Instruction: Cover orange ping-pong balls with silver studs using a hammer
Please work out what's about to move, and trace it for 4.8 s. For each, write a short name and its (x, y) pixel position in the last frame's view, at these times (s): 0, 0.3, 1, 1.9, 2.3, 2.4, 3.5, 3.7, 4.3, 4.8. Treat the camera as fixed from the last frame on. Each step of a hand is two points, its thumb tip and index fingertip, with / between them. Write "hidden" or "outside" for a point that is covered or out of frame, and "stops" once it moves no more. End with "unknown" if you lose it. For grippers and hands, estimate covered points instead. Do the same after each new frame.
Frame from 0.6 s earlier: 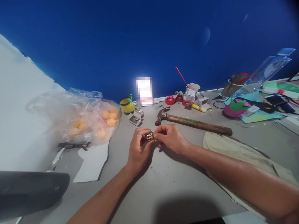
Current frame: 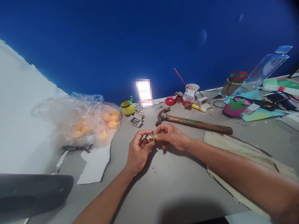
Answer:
orange ping-pong ball with silver studs: (150, 138) (151, 137) (142, 140) (146, 137) (146, 137) (147, 136) (147, 135) (146, 134) (144, 134) (146, 132)
left hand: (156, 141)/(151, 134) (157, 140)/(154, 133) (141, 138)/(145, 135) (145, 134)/(147, 130) (146, 134)/(148, 130) (145, 133)/(148, 131) (151, 135)/(147, 130) (148, 133)/(145, 129) (150, 135)/(143, 127) (147, 132)/(146, 128)
right hand: (153, 139)/(156, 137) (152, 134)/(158, 137) (150, 144)/(157, 145) (152, 143)/(158, 144) (153, 143)/(157, 144) (153, 144)/(157, 144) (150, 146)/(155, 145) stops

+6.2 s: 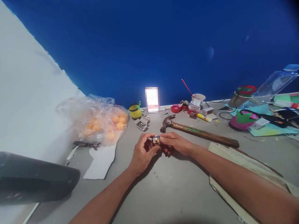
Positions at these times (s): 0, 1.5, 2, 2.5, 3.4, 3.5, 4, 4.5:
left hand: (160, 145)/(155, 136) (156, 142)/(154, 133) (158, 143)/(156, 134) (159, 144)/(156, 135) (155, 139)/(156, 134) (155, 139)/(155, 134) (155, 146)/(156, 135) (157, 144)/(154, 135)
right hand: (158, 138)/(158, 146) (155, 148)/(155, 138) (156, 149)/(152, 138) (156, 147)/(153, 139) (155, 146)/(155, 137) (155, 146)/(156, 139) (158, 145)/(157, 138) (159, 142)/(157, 139)

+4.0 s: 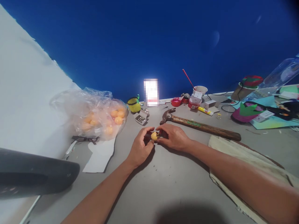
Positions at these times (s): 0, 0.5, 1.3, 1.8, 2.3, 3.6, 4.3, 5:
orange ping-pong ball with silver studs: (155, 136) (153, 134) (154, 138) (147, 132) (146, 130) (148, 135) stops
claw hammer with wooden handle: (198, 126) (198, 126) (198, 126) (198, 126) (193, 123) (184, 125) stops
left hand: (154, 140)/(155, 129) (156, 138)/(154, 129) (158, 143)/(156, 134) (153, 136)/(150, 126) (149, 133)/(148, 125) (158, 141)/(154, 131) (157, 140)/(153, 131) (156, 140)/(152, 130)
right hand: (157, 140)/(157, 132) (158, 136)/(156, 133) (158, 134)/(158, 135) (174, 121)/(176, 119) (174, 122)/(172, 118) (166, 126)/(165, 124) (166, 126)/(166, 125) (166, 127)/(166, 127)

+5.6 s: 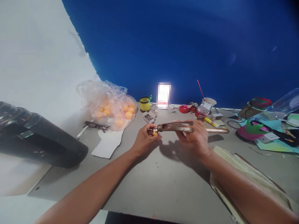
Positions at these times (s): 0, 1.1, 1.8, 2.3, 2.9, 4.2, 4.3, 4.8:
left hand: (162, 137)/(158, 130) (162, 138)/(159, 128) (161, 139)/(162, 129) (165, 138)/(162, 130) (166, 139)/(163, 136) (161, 139)/(161, 128) (160, 137)/(160, 127) (159, 138)/(159, 131)
right hand: (177, 126)/(177, 126) (176, 128)/(177, 129) (174, 130)/(176, 133) (178, 126)/(178, 125) (175, 128)/(176, 129) (176, 130)/(176, 135) (175, 130)/(176, 132) (175, 130)/(176, 132)

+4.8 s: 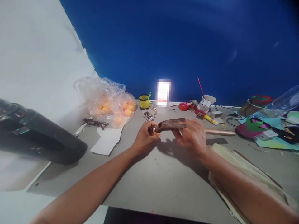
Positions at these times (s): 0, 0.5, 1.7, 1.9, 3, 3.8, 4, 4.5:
orange ping-pong ball with silver studs: (152, 130) (154, 130) (153, 127) (154, 127) (158, 129) (158, 131) (159, 132) (161, 136)
claw hammer with wooden handle: (195, 129) (194, 127) (208, 137) (210, 137) (207, 130) stops
left hand: (157, 135)/(158, 128) (158, 135)/(158, 128) (160, 131)/(157, 124) (161, 132)/(158, 124) (163, 131)/(160, 125) (160, 133)/(162, 129) (164, 138)/(162, 130) (169, 141)/(165, 133)

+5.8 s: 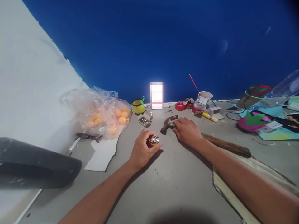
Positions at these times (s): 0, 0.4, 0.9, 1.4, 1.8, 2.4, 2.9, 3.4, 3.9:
left hand: (159, 143)/(156, 138) (152, 145)/(155, 140) (155, 147)/(156, 146) (157, 146)/(156, 145) (158, 145)/(157, 143) (158, 146)/(157, 145) (159, 144)/(156, 132) (153, 133)/(156, 128) (154, 133)/(153, 131)
right hand: (174, 128)/(175, 125) (173, 125)/(173, 121) (155, 117)/(156, 119) (143, 118)/(141, 118) (144, 119)/(142, 119) (143, 115)/(142, 115) (159, 133)/(161, 133) (164, 132)/(167, 135) (165, 134)/(166, 133)

